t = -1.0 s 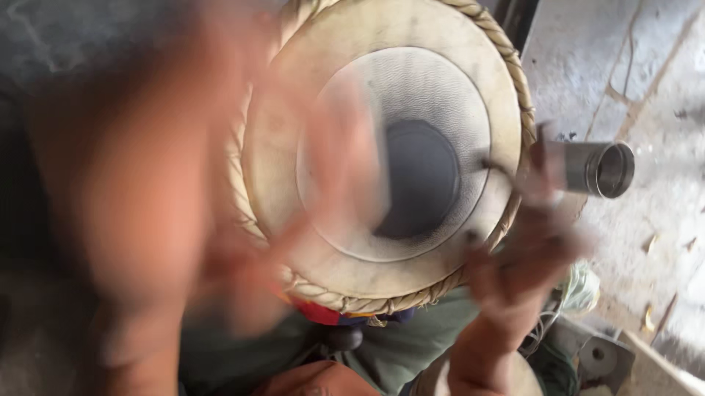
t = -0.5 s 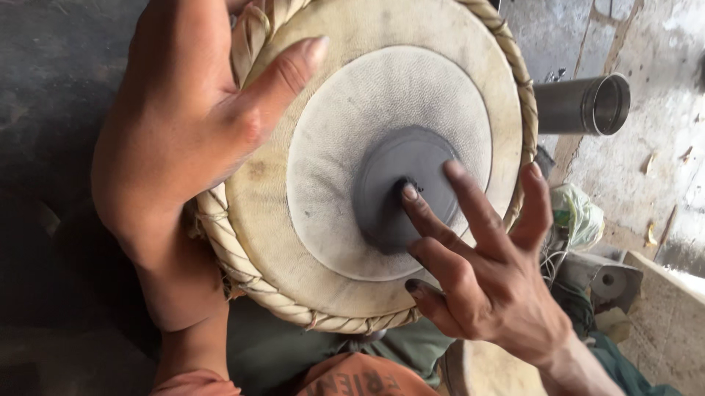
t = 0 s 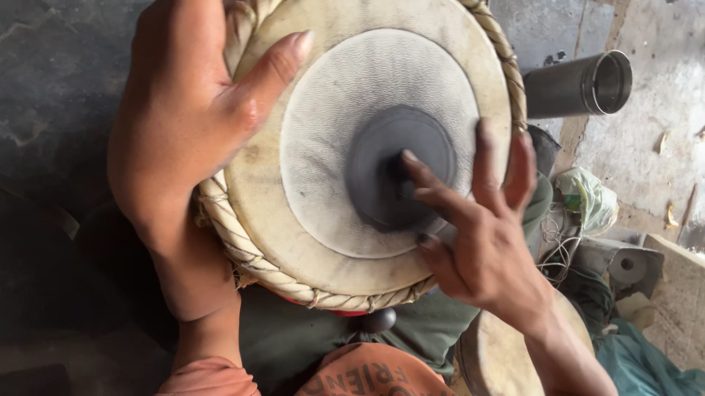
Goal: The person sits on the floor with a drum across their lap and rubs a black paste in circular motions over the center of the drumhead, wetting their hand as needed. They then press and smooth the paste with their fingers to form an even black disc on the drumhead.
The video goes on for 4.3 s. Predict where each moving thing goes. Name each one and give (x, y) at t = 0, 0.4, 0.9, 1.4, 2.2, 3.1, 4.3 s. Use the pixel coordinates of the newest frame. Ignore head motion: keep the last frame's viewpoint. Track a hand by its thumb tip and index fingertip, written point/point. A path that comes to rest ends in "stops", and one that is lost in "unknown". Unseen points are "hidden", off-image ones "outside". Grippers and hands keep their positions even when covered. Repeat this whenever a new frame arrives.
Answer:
left hand: (280, 55)/(256, 13) (286, 44)/(249, 2) (289, 43)/outside (286, 56)/outside (283, 62)/outside (286, 64)/outside (278, 70)/(254, 4)
right hand: (427, 231)/(437, 189) (423, 227)/(450, 176) (447, 193)/(457, 187) (457, 195)/(431, 186) (433, 216)/(410, 185) (434, 209)/(416, 179) (416, 209)/(401, 177)

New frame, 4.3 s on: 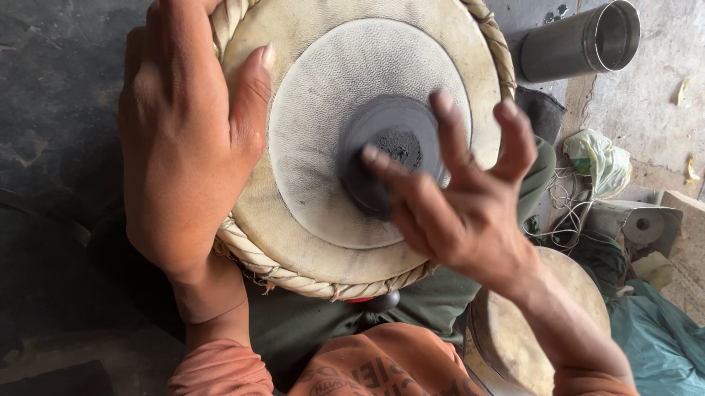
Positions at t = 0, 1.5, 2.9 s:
right hand: (411, 192)/(392, 162) (415, 188)/(396, 158) (422, 175)/(411, 144)

